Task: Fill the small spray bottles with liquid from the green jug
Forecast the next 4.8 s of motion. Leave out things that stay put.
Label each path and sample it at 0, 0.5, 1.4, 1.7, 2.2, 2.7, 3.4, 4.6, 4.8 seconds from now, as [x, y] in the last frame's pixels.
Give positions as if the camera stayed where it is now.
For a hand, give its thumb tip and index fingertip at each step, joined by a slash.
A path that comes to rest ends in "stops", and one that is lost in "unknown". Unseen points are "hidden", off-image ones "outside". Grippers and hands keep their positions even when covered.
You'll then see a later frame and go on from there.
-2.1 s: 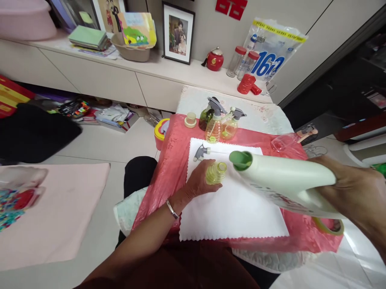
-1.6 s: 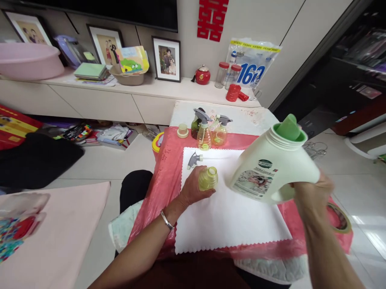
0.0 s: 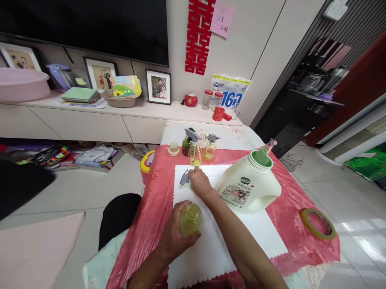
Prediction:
yellow translucent spray bottle: [189, 220] [200, 206] [204, 203] [201, 203] [200, 205] [199, 205] [202, 209] stops
grey trigger spray head: [185, 179] [282, 177] [239, 194] [216, 199] [211, 200] [212, 197] [208, 196] [204, 194] [204, 193]
left hand: [197, 230]/[189, 202] [210, 224]/[197, 191] [216, 223]/[204, 189] [213, 218]/[202, 190] [210, 214]/[206, 189] [210, 201]/[209, 190] [204, 199]/[206, 191] [203, 200]/[202, 193] [203, 198]/[200, 191]
right hand: [186, 177]/[191, 174] [259, 179]/[266, 169] [228, 195]/[228, 180] [212, 198]/[208, 189] [212, 200]/[205, 190] [214, 204]/[208, 192] [210, 201]/[208, 194] [208, 201]/[209, 196] [210, 202]/[206, 193]

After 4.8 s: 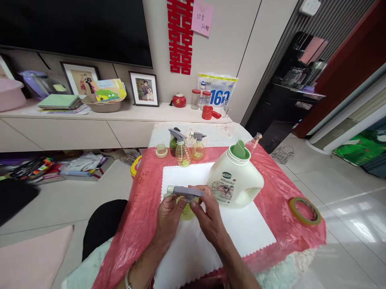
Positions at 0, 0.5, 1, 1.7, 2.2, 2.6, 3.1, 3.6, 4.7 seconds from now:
yellow translucent spray bottle: [186, 210] [187, 211] [186, 211] [185, 213] [228, 249] [250, 194] [260, 170] [260, 170] [258, 160]
grey trigger spray head: [186, 192] [186, 192] [186, 192] [185, 191] [270, 226] [271, 174] [271, 153] [273, 154] [268, 146]
left hand: [186, 197]/[185, 190] [185, 198]/[184, 192] [184, 198]/[181, 194] [180, 195]/[178, 191] [181, 205]/[181, 197] [186, 208]/[189, 200] stops
right hand: [191, 201]/[187, 191] [190, 201]/[186, 191] [189, 200]/[184, 192] [187, 201]/[184, 193] [264, 251]/[251, 226] unknown

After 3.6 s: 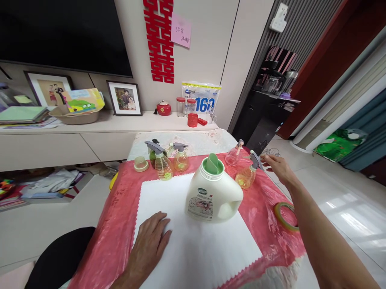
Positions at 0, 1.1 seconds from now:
yellow translucent spray bottle: [244, 177] [242, 166]
grey trigger spray head: [255, 160] [251, 152]
right hand: [260, 156]/[257, 161] [248, 152]/[250, 150]

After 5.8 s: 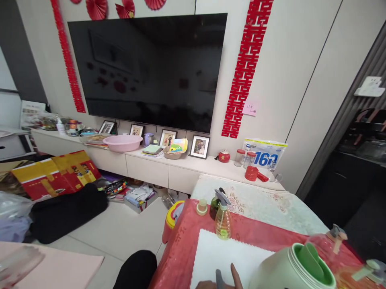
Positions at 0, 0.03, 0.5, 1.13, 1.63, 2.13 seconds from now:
grey trigger spray head: hidden hidden hidden [243, 241] [209, 246] [211, 250]

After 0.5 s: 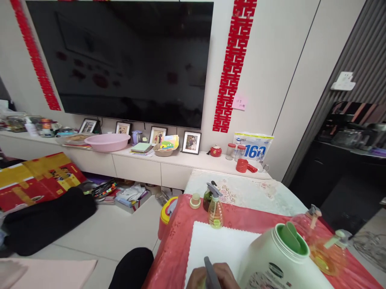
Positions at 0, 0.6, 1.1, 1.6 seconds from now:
grey trigger spray head: hidden [231, 228] [202, 237] [203, 240]

